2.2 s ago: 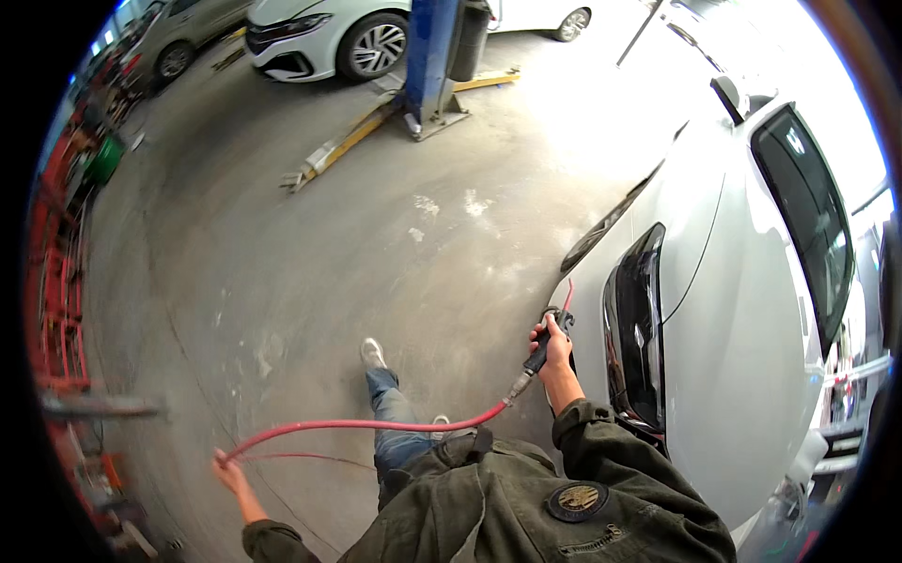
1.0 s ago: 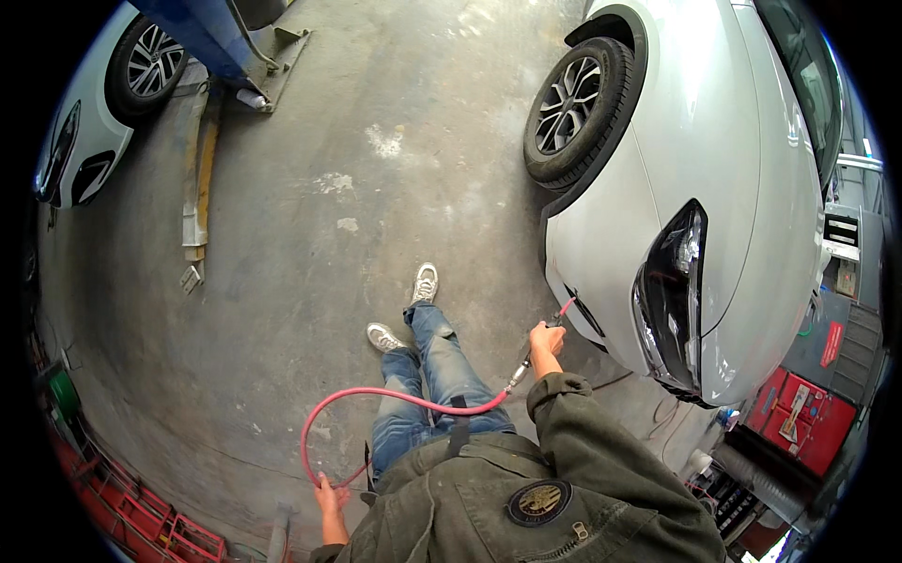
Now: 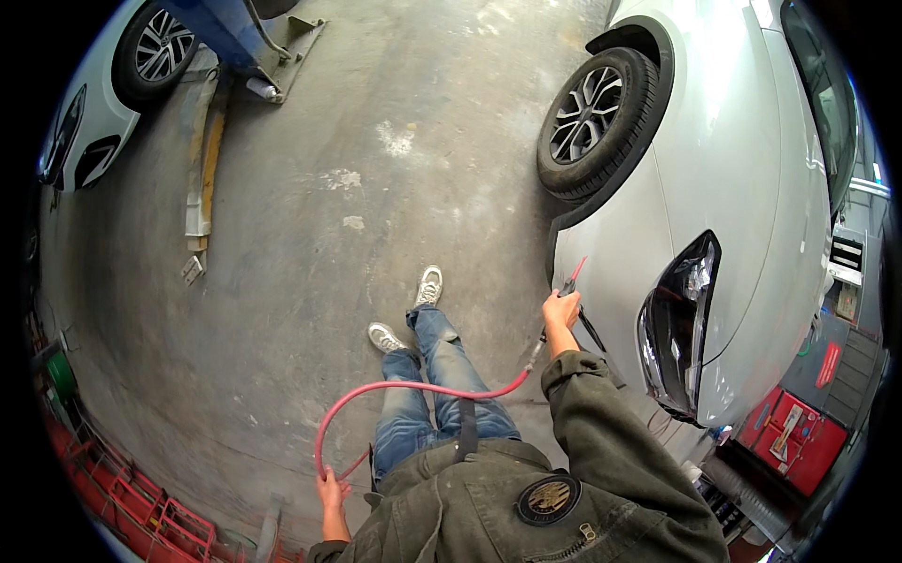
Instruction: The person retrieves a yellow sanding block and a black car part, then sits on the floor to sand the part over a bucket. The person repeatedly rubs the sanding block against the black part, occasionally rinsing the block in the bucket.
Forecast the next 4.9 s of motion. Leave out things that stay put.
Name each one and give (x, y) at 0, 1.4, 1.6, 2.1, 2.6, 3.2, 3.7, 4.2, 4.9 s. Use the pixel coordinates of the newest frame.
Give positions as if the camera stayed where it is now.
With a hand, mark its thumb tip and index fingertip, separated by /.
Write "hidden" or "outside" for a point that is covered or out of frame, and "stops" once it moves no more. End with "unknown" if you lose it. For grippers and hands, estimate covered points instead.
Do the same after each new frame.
air blow gun with red hose: (565, 293) (555, 292) (550, 320) (545, 352) (531, 382) (535, 441) (577, 509) outside outside
left hand: (325, 465)/(329, 470) (301, 448)/(308, 454) (286, 445)/(295, 450) (282, 443)/(290, 447) (284, 423)/(292, 435) (342, 403)/(332, 407) (496, 430)/(483, 424) (569, 450)/(565, 443) (615, 495)/(616, 492)
right hand: (556, 291)/(571, 296) (548, 285)/(561, 291) (544, 319)/(555, 325) (533, 352)/(543, 355) (518, 389)/(534, 385) (531, 451)/(535, 442) (568, 516)/(580, 507) outside outside

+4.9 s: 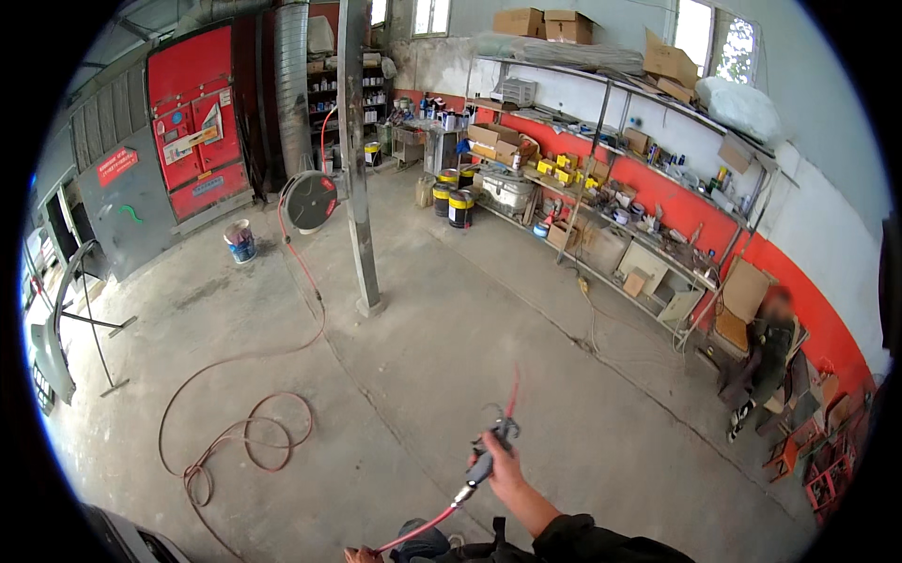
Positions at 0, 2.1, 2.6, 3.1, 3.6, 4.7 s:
air blow gun with red hose: (493, 445) (360, 139) (361, 126) hidden hidden hidden
left hand: (371, 551)/(366, 555) (352, 180)/(361, 185) (355, 166)/(363, 173) (362, 224)/(357, 230) (431, 234)/(430, 236) (519, 182)/(519, 184)
right hand: (483, 436)/(480, 438) (455, 194)/(455, 196) (446, 189)/(446, 191) (455, 190)/(455, 195) (518, 184)/(518, 187) (582, 132)/(582, 128)

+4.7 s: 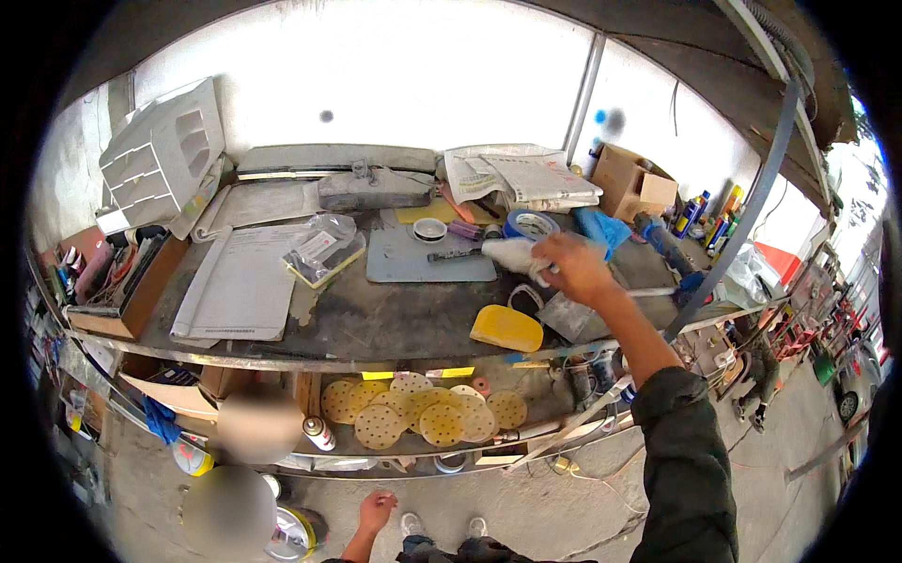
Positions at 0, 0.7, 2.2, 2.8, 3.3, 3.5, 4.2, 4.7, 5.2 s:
white dust mask with blue straps: (516, 256) (478, 469) (424, 322) (424, 322) hidden hidden hidden hidden hidden
yellow plastic sanding block: (506, 328) (506, 328) (503, 390) (420, 536) outside hidden hidden hidden hidden
left hand: (393, 500)/(392, 498) (500, 493)/(471, 455) (478, 373)/(479, 384) (398, 545)/(386, 541) outside unknown
right hand: (552, 272)/(546, 251) (497, 479)/(494, 465) (504, 357)/(489, 363) (401, 521)/(403, 546) outside unknown

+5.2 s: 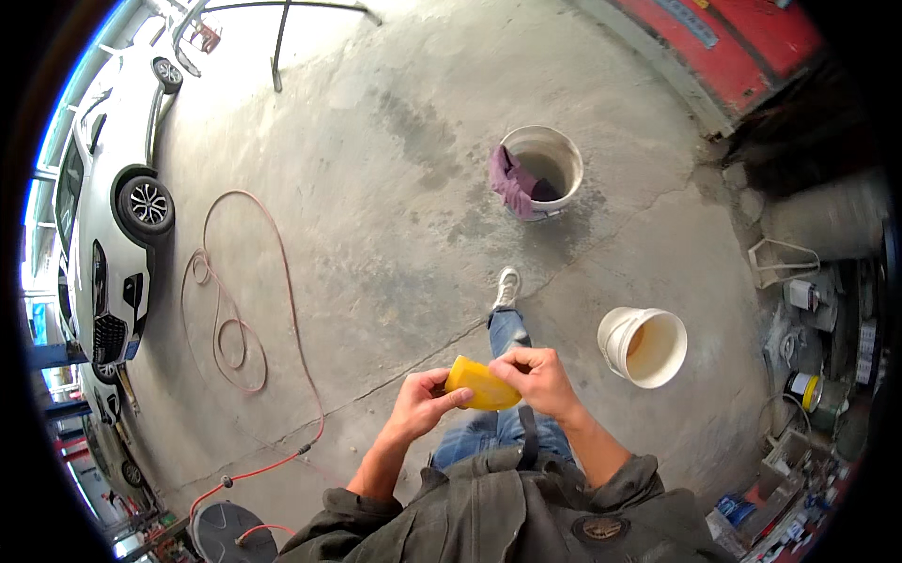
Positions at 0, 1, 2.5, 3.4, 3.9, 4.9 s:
yellow plastic sanding block: (482, 386) (458, 141) (490, 137) (523, 193) (520, 189) (518, 179)
black sandpaper sheet: hidden hidden (553, 173) (546, 174) (542, 169) (539, 159)
curled tan sandpaper sheets: hidden hidden (551, 156) (545, 153) (561, 178) (558, 170)
left hand: (470, 396)/(470, 388) (453, 139)/(452, 137) (486, 131)/(486, 131) (536, 175)/(534, 178) (530, 170)/(530, 175) (533, 162)/(532, 166)
right hand: (492, 373)/(492, 375) (544, 194)/(547, 191) (554, 159)/(553, 162) (553, 167)/(551, 162) (567, 166)/(571, 155) (568, 160)/(576, 147)

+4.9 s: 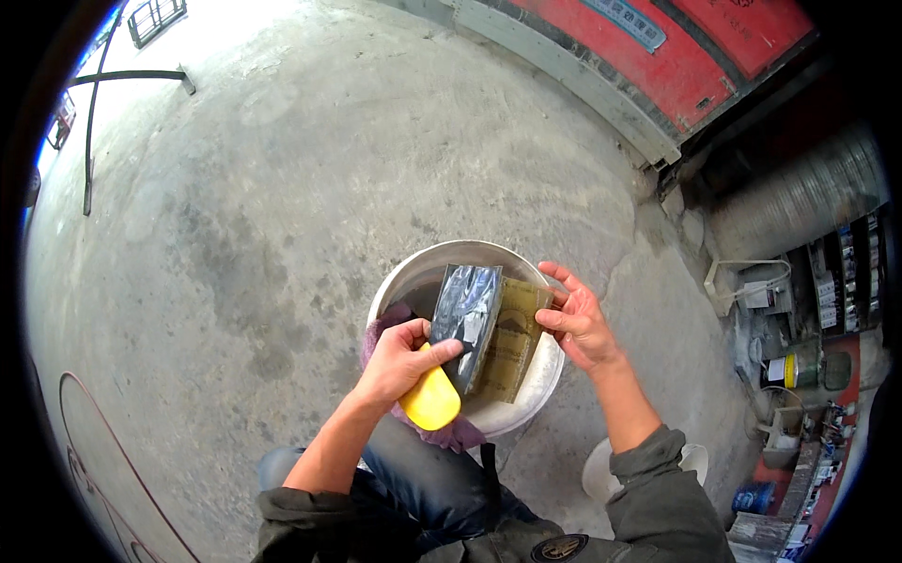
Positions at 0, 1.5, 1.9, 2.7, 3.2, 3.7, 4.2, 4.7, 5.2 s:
yellow plastic sanding block: (428, 393) (413, 314) (423, 305) (441, 319) (452, 328) (435, 350) (432, 345) (438, 325) (439, 300)
black sandpaper sheet: (467, 324) hidden (500, 279) (432, 311) (479, 271) (464, 290) (444, 314) (480, 267) (388, 313)
left hand: (454, 340)/(450, 344) (399, 318)/(395, 298) (430, 313)/(430, 295) (444, 351)/(448, 321) (455, 348)/(457, 315) (462, 360)/(464, 318) (438, 359)/(443, 323) (452, 340)/(457, 308) (442, 337)/(432, 300)
right hand: (540, 313)/(541, 267) (439, 339)/(436, 325) (484, 293)/(485, 260) (409, 333)/(418, 272) (465, 276)/(468, 268) (432, 336)/(436, 278) (412, 331)/(406, 272) (479, 262)/(477, 247) (378, 340)/(372, 271)

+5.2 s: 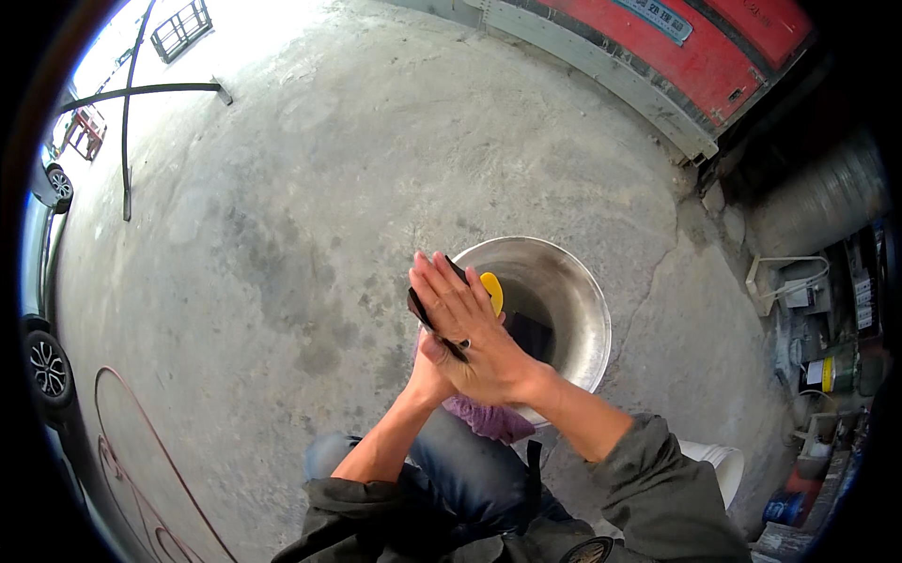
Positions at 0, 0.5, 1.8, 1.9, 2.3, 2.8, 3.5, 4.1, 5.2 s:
yellow plastic sanding block: (488, 296) (462, 324) (457, 303) (455, 299) (455, 307) (486, 305) (495, 315) stops
black sandpaper sheet: (438, 307) hidden (556, 255) (564, 261) (555, 291) (534, 294) (537, 313) stops
left hand: (489, 331)/(480, 295) (481, 332)/(482, 315) (468, 309)/(477, 289) (463, 303)/(472, 288) (451, 291)/(458, 290) (468, 302)/(466, 291) (468, 311)/(474, 303) (471, 309)/(476, 303) (475, 311)/(479, 308)

